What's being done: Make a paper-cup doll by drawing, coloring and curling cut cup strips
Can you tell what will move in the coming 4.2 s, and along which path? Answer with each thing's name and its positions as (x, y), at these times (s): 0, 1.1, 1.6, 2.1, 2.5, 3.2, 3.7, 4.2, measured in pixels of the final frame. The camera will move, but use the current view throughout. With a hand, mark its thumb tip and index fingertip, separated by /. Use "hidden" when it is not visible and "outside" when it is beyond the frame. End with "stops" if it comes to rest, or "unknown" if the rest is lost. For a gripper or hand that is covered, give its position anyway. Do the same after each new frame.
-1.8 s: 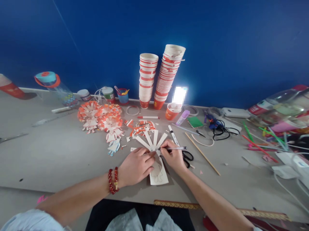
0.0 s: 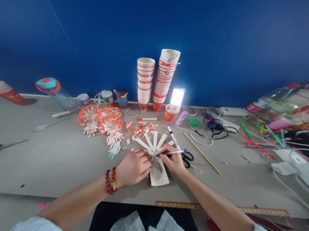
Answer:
black-tipped pen: (171, 153) (200, 146) (191, 147) (186, 149) (190, 147) (193, 148) (210, 148) (197, 148)
left hand: (152, 168)/(153, 167) (145, 151)/(147, 153) (142, 148)/(145, 148) (142, 149)/(146, 149) (141, 148)/(145, 148) (131, 137)/(132, 140) (151, 134)/(146, 139) (143, 125)/(142, 126)
right hand: (162, 154)/(162, 156) (184, 138)/(185, 135) (177, 141)/(174, 140) (180, 145)/(176, 140) (182, 143)/(177, 139) (180, 144)/(178, 144) (204, 138)/(198, 145) (190, 141)/(185, 146)

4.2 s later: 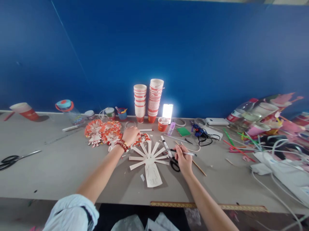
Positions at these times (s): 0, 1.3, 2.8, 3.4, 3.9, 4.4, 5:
black-tipped pen: (183, 152) (169, 160) (135, 143) (138, 143) stops
white marker with red end: (145, 130) (145, 130) (145, 130) (145, 130) (156, 146) (204, 149) (162, 158)
red marker cap: (136, 130) (136, 130) (136, 130) (136, 128) (132, 145) (126, 170) hidden
left hand: (140, 135)/(139, 136) (143, 159)/(148, 158) (132, 145)/(133, 147) (136, 141)/(135, 135) (150, 155)/(147, 153) (133, 168)/(129, 175) (146, 174)/(147, 171)
right hand: (176, 146)/(174, 151) (160, 154)/(158, 159) (154, 134)/(152, 133) (150, 131)/(150, 131) (148, 144)/(153, 150) (190, 142)/(194, 150) (154, 160)/(154, 162)

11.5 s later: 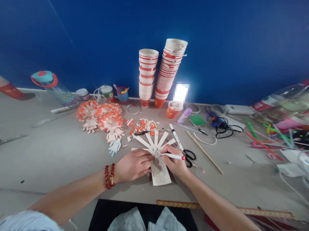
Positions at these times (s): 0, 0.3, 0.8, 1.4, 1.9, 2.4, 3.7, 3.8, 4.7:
white marker with red end: (173, 156) (174, 155) (173, 156) (182, 156) (179, 159) (178, 152) (179, 149) (178, 150) (171, 153)
left hand: (152, 171)/(150, 167) (152, 171)/(151, 167) (152, 171)/(151, 168) (153, 167)/(151, 165) (159, 161)/(149, 160) (158, 156)/(153, 158) (141, 146)/(138, 150) (138, 146)/(137, 150) (158, 159)/(155, 158)
right hand: (165, 155)/(164, 157) (165, 154)/(165, 157) (164, 155)/(164, 158) (171, 153)/(171, 155) (174, 160)/(170, 159) (176, 151)/(173, 152) (176, 148)/(173, 149) (176, 148)/(173, 149) (168, 154)/(164, 153)

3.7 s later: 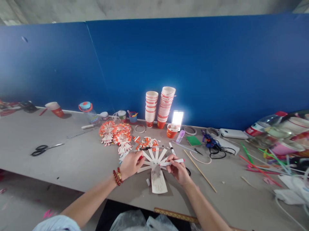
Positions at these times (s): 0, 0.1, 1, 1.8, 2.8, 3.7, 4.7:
white marker with red end: (173, 162) (173, 162) (168, 165) (166, 166) (162, 168) (160, 171) (159, 171)
left hand: (144, 157)/(142, 161) (142, 157)/(142, 160) (157, 169)/(155, 169) (153, 160)/(156, 162) (159, 173)/(159, 171) (156, 174)/(159, 173) (156, 175)/(156, 174)
right hand: (170, 160)/(169, 162) (170, 160)/(169, 162) (164, 164)/(162, 164) (161, 164)/(162, 168) (163, 158)/(172, 171) (160, 164)/(170, 177) (161, 166)/(168, 178)

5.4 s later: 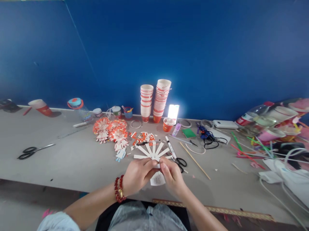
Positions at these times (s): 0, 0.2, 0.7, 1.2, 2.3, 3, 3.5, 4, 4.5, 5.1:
white marker with red end: (158, 166) (157, 166) (158, 160) (161, 163) (164, 166) (157, 171) (155, 177) (151, 174) (154, 176) (165, 163)
red marker cap: hidden hidden (141, 163) hidden (161, 180) hidden hidden hidden hidden (158, 181)
left hand: (157, 169)/(158, 168) (156, 168)/(156, 165) (150, 165)/(149, 160) (154, 166)/(153, 167) (154, 161)/(157, 157) (154, 170)/(152, 172) (153, 176)/(149, 178) (149, 169)/(146, 176) (153, 178)/(160, 169) (160, 174)/(159, 174)
right hand: (160, 163)/(163, 172) (160, 161)/(166, 171) (170, 153)/(172, 165) (172, 154)/(170, 167) (162, 160)/(161, 169) (154, 175)/(160, 180) (152, 180)/(159, 188) (149, 177)/(156, 187) (152, 179)/(159, 186) (164, 158)/(159, 168)

